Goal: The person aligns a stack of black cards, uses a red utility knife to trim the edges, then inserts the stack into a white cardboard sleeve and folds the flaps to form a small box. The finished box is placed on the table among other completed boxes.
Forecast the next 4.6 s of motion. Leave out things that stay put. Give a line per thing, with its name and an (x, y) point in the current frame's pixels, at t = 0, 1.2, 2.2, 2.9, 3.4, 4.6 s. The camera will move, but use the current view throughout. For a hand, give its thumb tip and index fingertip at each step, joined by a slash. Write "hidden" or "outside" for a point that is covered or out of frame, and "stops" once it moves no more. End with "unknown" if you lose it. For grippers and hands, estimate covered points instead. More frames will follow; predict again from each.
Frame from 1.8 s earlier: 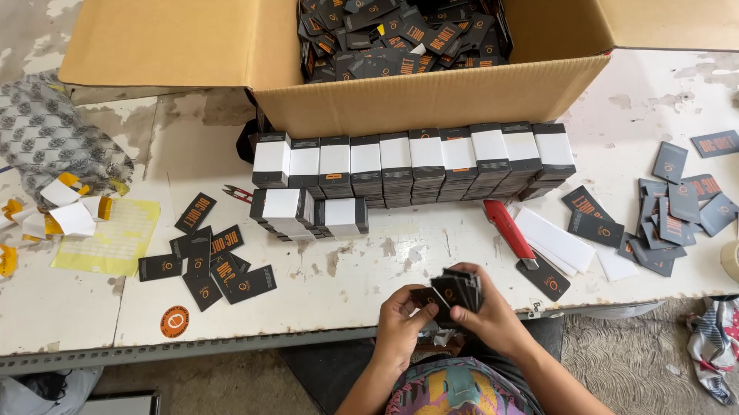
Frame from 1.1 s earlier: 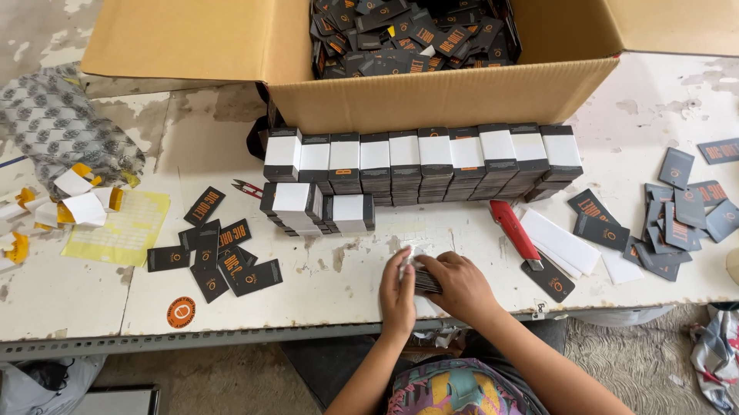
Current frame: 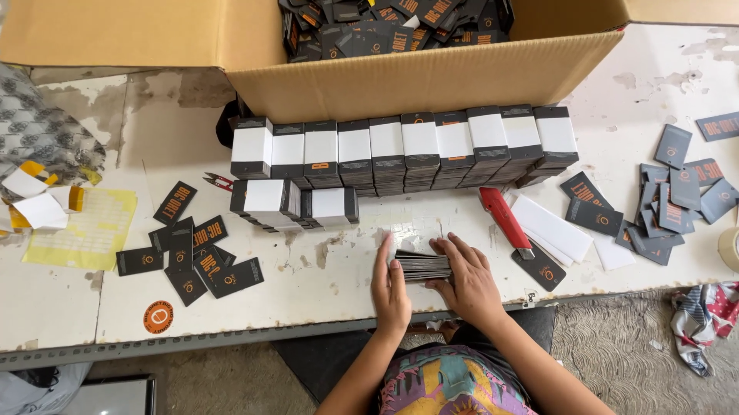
stack of black cards: (423, 266) (428, 277) stops
left hand: (394, 261)/(390, 235) (398, 262)/(411, 269) (390, 271)/(409, 260) (393, 266)/(399, 250) (396, 265)/(410, 257) (416, 289)/(406, 270)
right hand: (426, 282)/(439, 240) (426, 286)/(434, 258) (429, 287)/(439, 264) stops

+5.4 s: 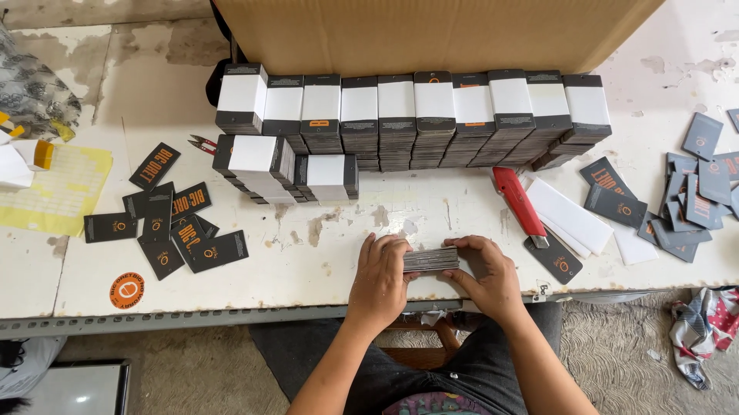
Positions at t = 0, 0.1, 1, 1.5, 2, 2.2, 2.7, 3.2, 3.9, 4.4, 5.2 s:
black card with orange print: hidden hidden hidden hidden hidden hidden (461, 281) (254, 283) (198, 208) stops
left hand: (419, 271)/(409, 251) (419, 271)/(409, 251) (418, 274)/(412, 252) (415, 274)/(414, 249) (415, 275)/(413, 250) (417, 276)/(414, 246) (401, 272)/(410, 259) (423, 276)/(409, 253) (413, 272)/(414, 254) (453, 283)/(446, 240) (447, 276)/(437, 251)
right hand: (442, 272)/(456, 246) (442, 272)/(456, 247) (460, 259)/(458, 261) (462, 257)/(459, 261) (463, 259)/(459, 263) (460, 259)/(461, 264) (499, 258)/(500, 261) (274, 313)/(256, 288) (439, 283)/(470, 233) (455, 264)/(457, 251) (456, 266)/(462, 246)

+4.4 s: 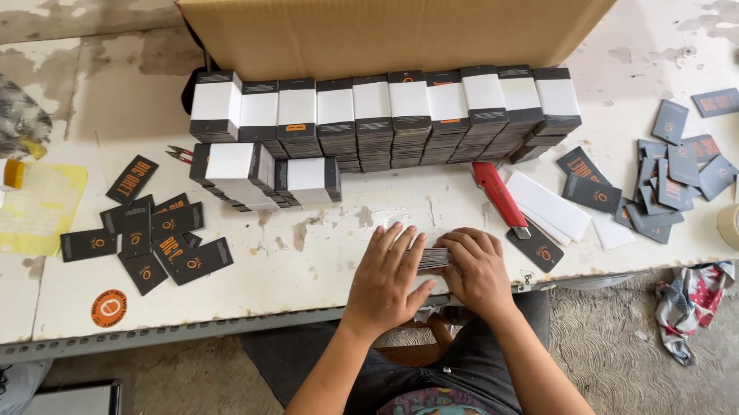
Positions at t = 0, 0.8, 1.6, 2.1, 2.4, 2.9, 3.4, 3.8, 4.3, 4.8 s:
black card with orange print: (670, 187) (670, 187) (670, 187) (634, 182) (527, 214) (447, 241) hidden hidden hidden hidden
left hand: (436, 279)/(427, 237) (431, 272)/(421, 248) (434, 273)/(421, 248) (433, 273)/(420, 246) (433, 271)/(421, 250) (430, 273)/(407, 232) (432, 273)/(398, 222) (429, 276)/(410, 238) (427, 274)/(409, 248) (415, 260)/(415, 261)
right hand: (439, 261)/(440, 247) (440, 262)/(445, 242) (634, 197)/(657, 188) (672, 195)/(677, 181) (544, 231)/(577, 203) (469, 250)/(477, 228) (436, 242)/(431, 227) (439, 237)/(425, 231) (426, 270)/(430, 233) (429, 267)/(434, 262)

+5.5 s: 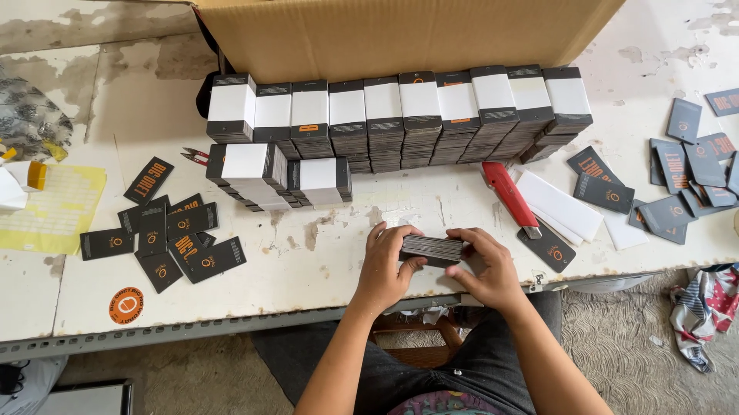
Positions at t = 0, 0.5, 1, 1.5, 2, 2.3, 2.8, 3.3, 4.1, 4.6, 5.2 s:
stack of black cards: (432, 249) (430, 253) (425, 251) (434, 248) (435, 259) (443, 259) (448, 254) (443, 253) stops
black card with orange print: hidden (462, 243) (464, 260) (434, 264) hidden hidden hidden hidden hidden hidden hidden
left hand: (430, 259)/(419, 235) (430, 264)/(418, 240) (431, 264)/(419, 240) (437, 277)/(419, 238) (443, 285)/(421, 225) (411, 240)/(428, 225) (414, 239)/(429, 227) (400, 250)/(429, 220) (421, 237)/(432, 245) (451, 278)/(414, 225) (434, 271)/(417, 251)
right hand: (442, 269)/(450, 236) (495, 247)/(490, 245) (485, 277)/(508, 251) (458, 262)/(466, 248) (443, 272)/(452, 248) (445, 269)/(453, 246) (438, 278)/(466, 219) (511, 257)/(473, 212) (443, 287)/(460, 218) (449, 265)/(453, 239) (447, 266)/(455, 240)

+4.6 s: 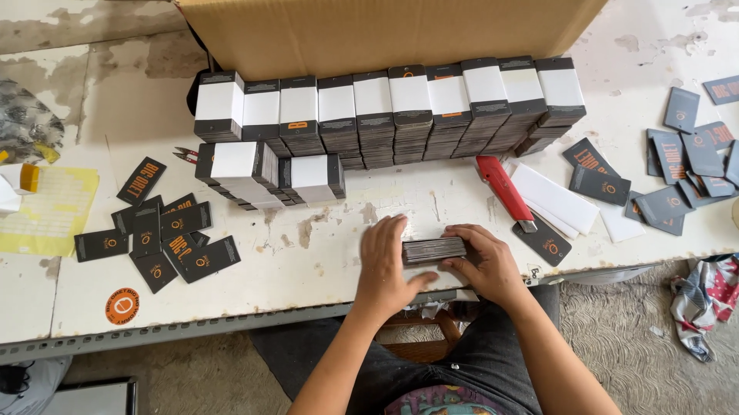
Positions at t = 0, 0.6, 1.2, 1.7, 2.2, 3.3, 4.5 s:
left hand: (444, 275)/(406, 222) (428, 268)/(410, 248) (430, 269)/(410, 244) (434, 270)/(409, 247) (432, 267)/(415, 240) (425, 267)/(412, 246) (413, 259)/(412, 238)
right hand: (441, 262)/(445, 236) (440, 262)/(447, 237) (441, 266)/(449, 239) (441, 265)/(449, 237) (435, 265)/(444, 224) (423, 276)/(449, 215) (435, 258)/(434, 242)

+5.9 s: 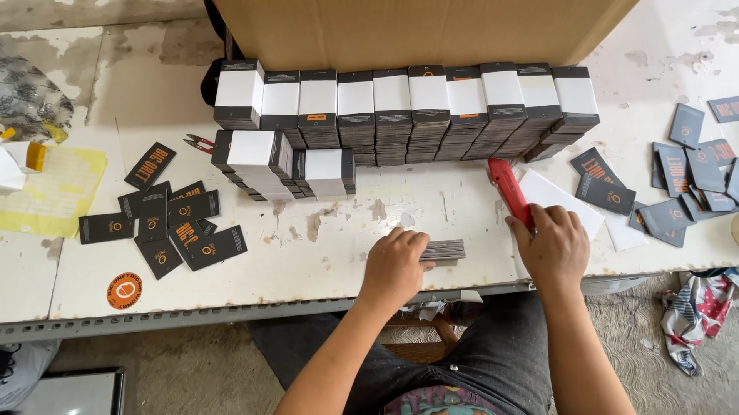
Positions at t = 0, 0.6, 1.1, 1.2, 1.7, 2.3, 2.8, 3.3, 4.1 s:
red utility knife: (513, 196) (458, 248) (440, 243) (437, 239) (442, 251) (431, 254) (439, 251) (453, 248) (471, 216)
right hand: (510, 221)/(534, 209) (469, 274)/(451, 276) (453, 276)/(461, 286) (452, 274)/(456, 274) (452, 276)/(438, 284) (443, 274)/(433, 279) (453, 271)/(441, 274) (469, 269)/(457, 271) (454, 259)/(465, 222)

